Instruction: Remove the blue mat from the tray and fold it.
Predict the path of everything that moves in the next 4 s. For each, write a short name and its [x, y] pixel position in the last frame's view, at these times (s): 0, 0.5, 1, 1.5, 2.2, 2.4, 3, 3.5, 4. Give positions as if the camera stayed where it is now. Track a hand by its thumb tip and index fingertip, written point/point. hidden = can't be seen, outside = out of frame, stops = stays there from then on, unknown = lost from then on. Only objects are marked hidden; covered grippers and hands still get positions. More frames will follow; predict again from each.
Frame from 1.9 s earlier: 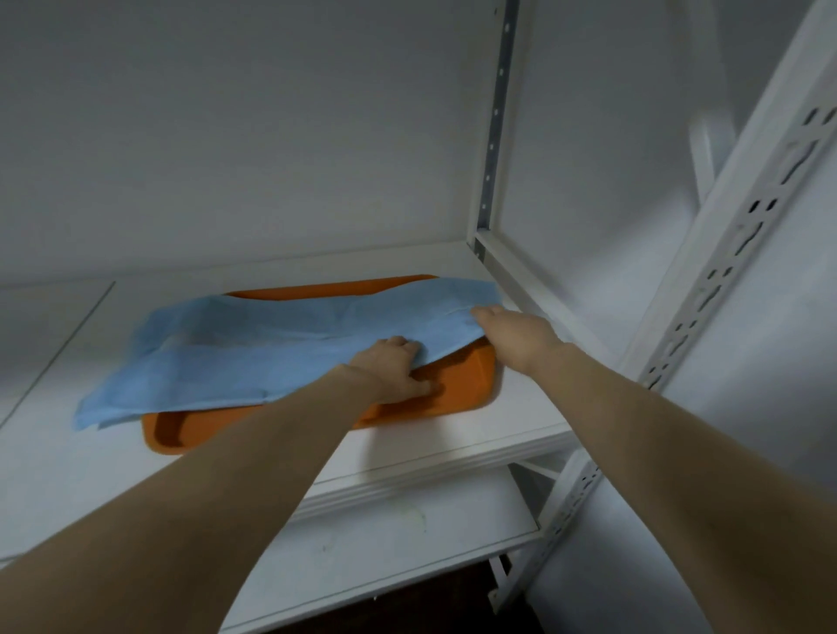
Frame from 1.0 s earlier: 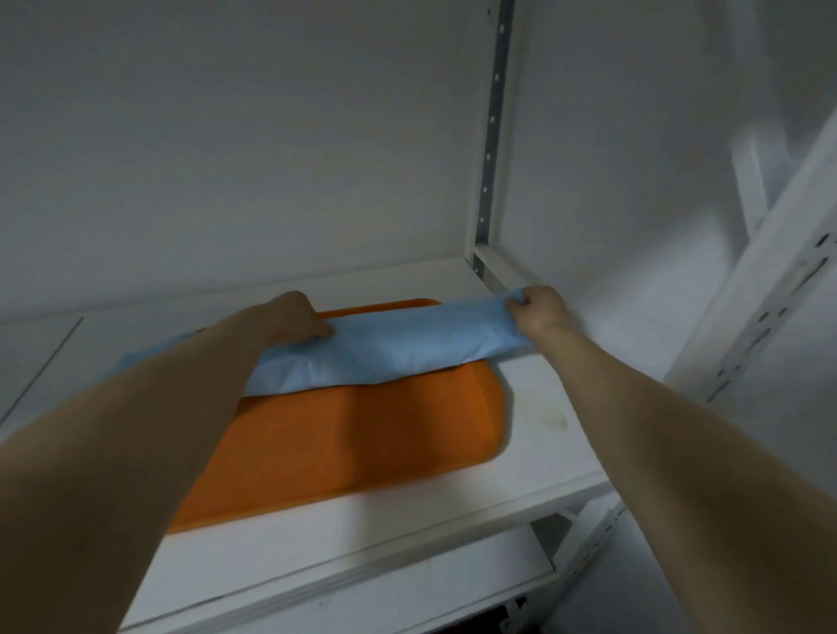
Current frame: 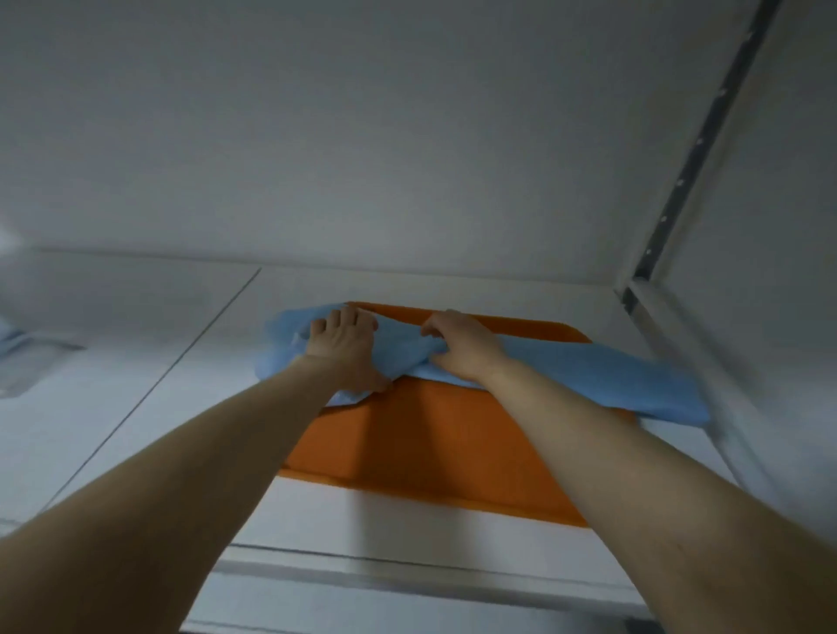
light blue mat: [504, 361] [444, 363] [429, 357] [449, 347] [445, 349] [449, 347] [454, 355] [474, 361] [496, 363]
left hand: [392, 383]/[373, 320] [330, 383]/[342, 329] [272, 291]/[269, 303] [277, 294]/[256, 320] [263, 317]/[243, 303] [242, 304]/[230, 292] [268, 319]/[264, 329] [268, 267]/[279, 288] [325, 312]/[331, 323]
right hand: [436, 351]/[420, 328] [394, 311]/[389, 313] [385, 296]/[396, 310] [305, 354]/[328, 332] [319, 356]/[324, 338] [335, 337]/[328, 330] [313, 355]/[310, 341] [356, 322]/[364, 326] [396, 329]/[399, 321]

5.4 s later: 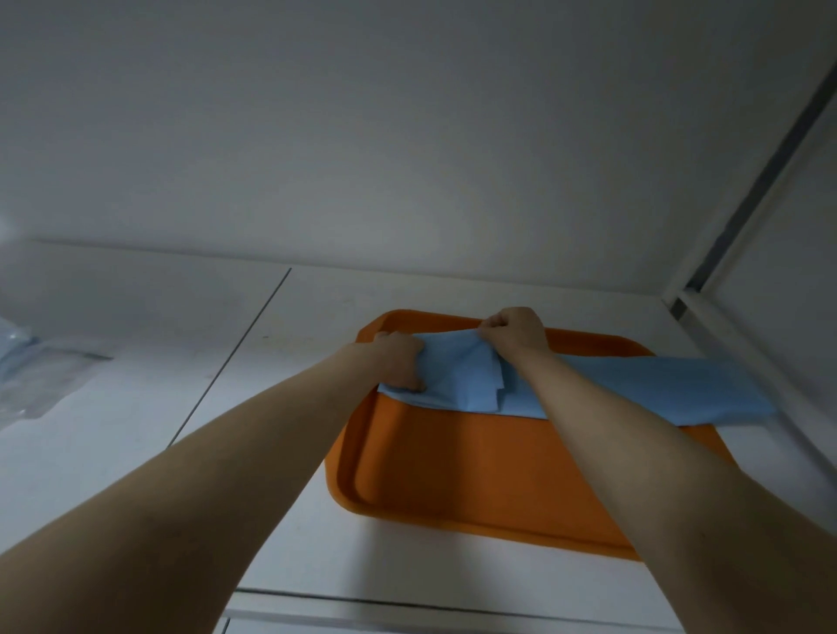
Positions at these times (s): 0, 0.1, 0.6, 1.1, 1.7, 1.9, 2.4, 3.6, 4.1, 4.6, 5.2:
light blue mat: [582, 379] [582, 376] [573, 380] [568, 382] [586, 386] [595, 381] [594, 387] [564, 386] [567, 389] [498, 391] [505, 392]
left hand: [425, 380]/[414, 355] [422, 381]/[410, 355] [409, 355]/[402, 346] [445, 353]/[415, 342] [462, 307]/[453, 310] [461, 341]/[463, 343] [459, 370]/[456, 373] unknown
right hand: [484, 327]/[482, 329] [507, 322]/[496, 318] [466, 356]/[450, 337] [475, 378]/[453, 369] [465, 362]/[464, 357] [510, 370]/[504, 365] [502, 379]/[490, 370] [571, 370]/[569, 338] [558, 389]/[540, 388] [497, 400]/[496, 373] [518, 405]/[528, 372]

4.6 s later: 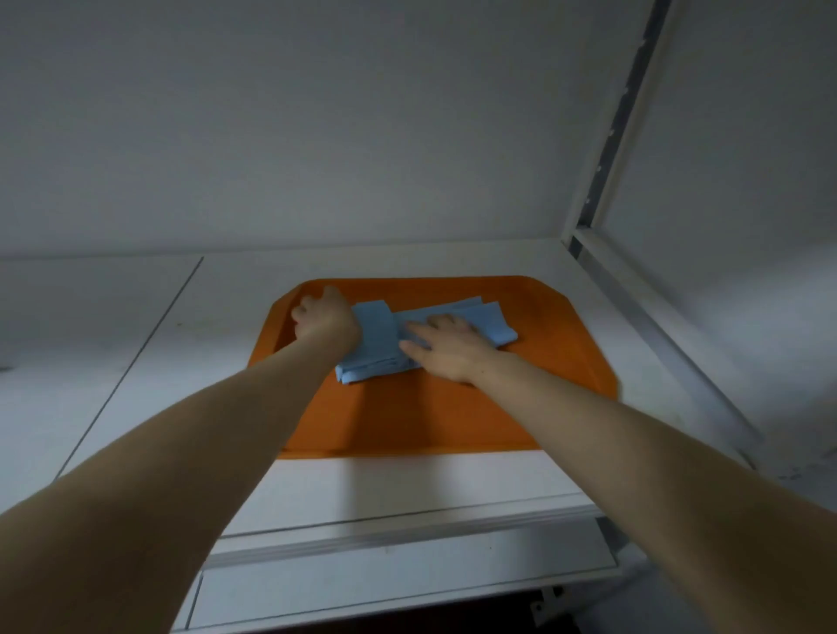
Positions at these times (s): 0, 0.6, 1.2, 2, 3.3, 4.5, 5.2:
light blue mat: [408, 337] [416, 337] [397, 341] [432, 324] [455, 322] [451, 304] [416, 366]
left hand: [340, 320]/[326, 301] [408, 344]/[395, 313] [352, 333]/[338, 327] [400, 321]/[398, 308] [426, 310]/[419, 312] [444, 290]/[443, 292] [406, 343]/[403, 317]
right hand: [403, 343]/[405, 321] [427, 346]/[437, 318] [399, 338]/[385, 342] [446, 316]/[439, 292] [473, 285]/[481, 288] [454, 275]/[469, 282] [417, 364]/[419, 325]

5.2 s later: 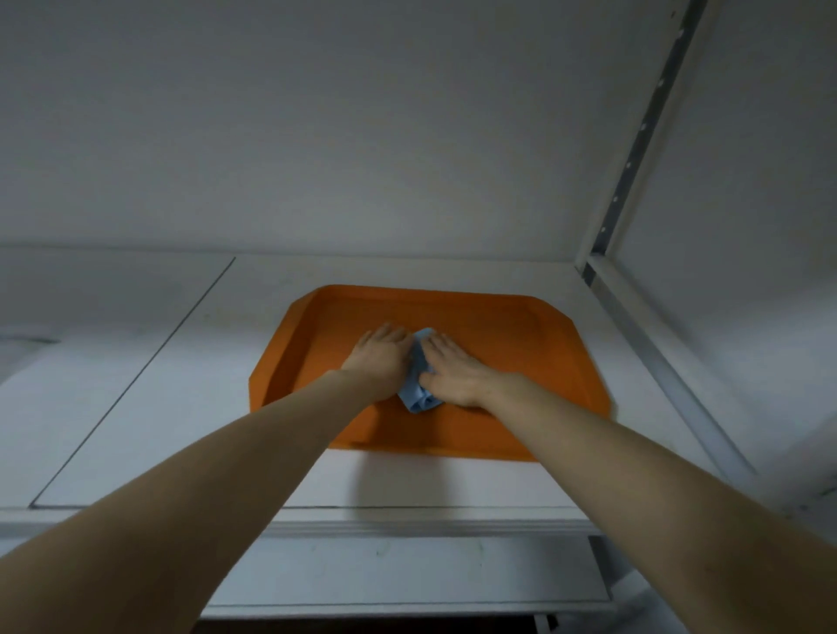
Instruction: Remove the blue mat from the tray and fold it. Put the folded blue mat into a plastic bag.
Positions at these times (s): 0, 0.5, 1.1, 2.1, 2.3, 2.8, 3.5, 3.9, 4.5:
clear zip bag with white label: hidden hidden outside outside outside [81, 320] [152, 254] [258, 273] [247, 266]
clear bag packed with blue sheets: hidden hidden outside outside outside [15, 334] [51, 334] stops
left hand: [409, 349]/[409, 325] [412, 368]/[407, 337] [364, 331]/[367, 317] outside outside outside/[18, 400] [94, 296]/[96, 296] [163, 254]/[180, 249] [156, 279]/[158, 289]
right hand: [418, 370]/[424, 334] [415, 378]/[421, 344] [393, 318]/[387, 307] outside outside [20, 307]/[106, 300] [140, 251]/[132, 248] [226, 214]/[262, 204] [289, 281]/[288, 277]

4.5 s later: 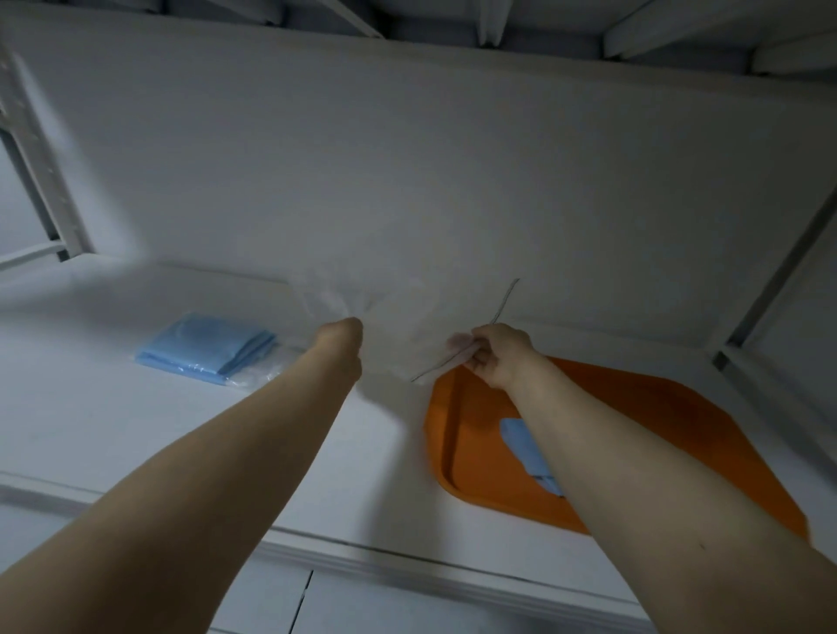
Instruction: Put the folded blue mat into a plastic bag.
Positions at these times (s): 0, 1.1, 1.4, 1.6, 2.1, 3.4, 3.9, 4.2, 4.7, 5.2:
light blue mat: [527, 452] [527, 452] [527, 452] [527, 452] [545, 443] [557, 443] [583, 384] [545, 392] [531, 428] [534, 430]
clear zip bag with white label: [399, 314] [441, 380] [446, 384] [451, 382] [418, 385] [420, 387] [424, 388] [429, 388] [456, 388] [456, 390]
left hand: [355, 322]/[345, 329] [474, 361]/[481, 354] [488, 362]/[487, 360] [461, 348]/[473, 326] [503, 358]/[489, 344] [525, 375]/[503, 368] [527, 376]/[537, 382] [538, 368]/[542, 376] [563, 375]/[558, 388] [570, 385]/[563, 391]
right hand: [469, 339]/[469, 335] [508, 365]/[514, 364] [523, 385]/[523, 382] [539, 399]/[543, 393] [586, 448]/[609, 438] [586, 440]/[612, 438] [616, 387]/[622, 390] [599, 413]/[591, 408] [580, 425]/[583, 416] [589, 426]/[581, 405]

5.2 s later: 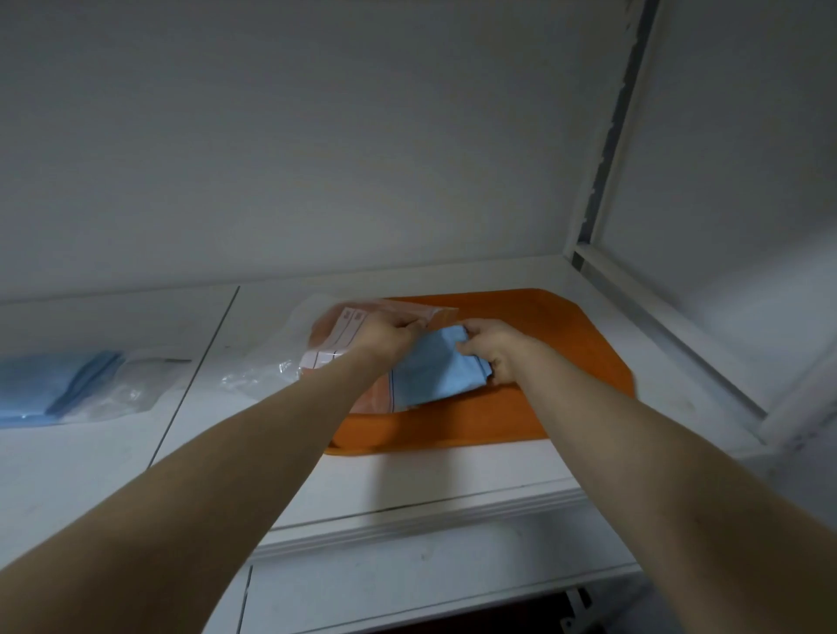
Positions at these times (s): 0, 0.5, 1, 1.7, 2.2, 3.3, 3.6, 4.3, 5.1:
light blue mat: [437, 367] [422, 372] [410, 367] [390, 349] [391, 346] [422, 329] [424, 327] [429, 336] [418, 337]
clear zip bag with white label: [336, 353] [337, 352] [335, 353] [348, 358] [363, 341] [382, 329] [374, 329] [381, 331] [383, 325]
left hand: [422, 317]/[422, 324] [422, 319]/[424, 325] [422, 326]/[420, 327] [425, 393]/[432, 380] [396, 378]/[406, 359] [414, 308]/[411, 302] [425, 302]/[418, 302] [429, 303]/[422, 311] [411, 308]/[405, 307]
right hand: [452, 350]/[446, 333] [441, 344]/[438, 349] [466, 352]/[471, 334] [481, 337]/[464, 325] [455, 333]/[463, 341] [451, 314]/[450, 306] [434, 299]/[431, 299] [441, 311]/[437, 306] [448, 282]/[444, 280]

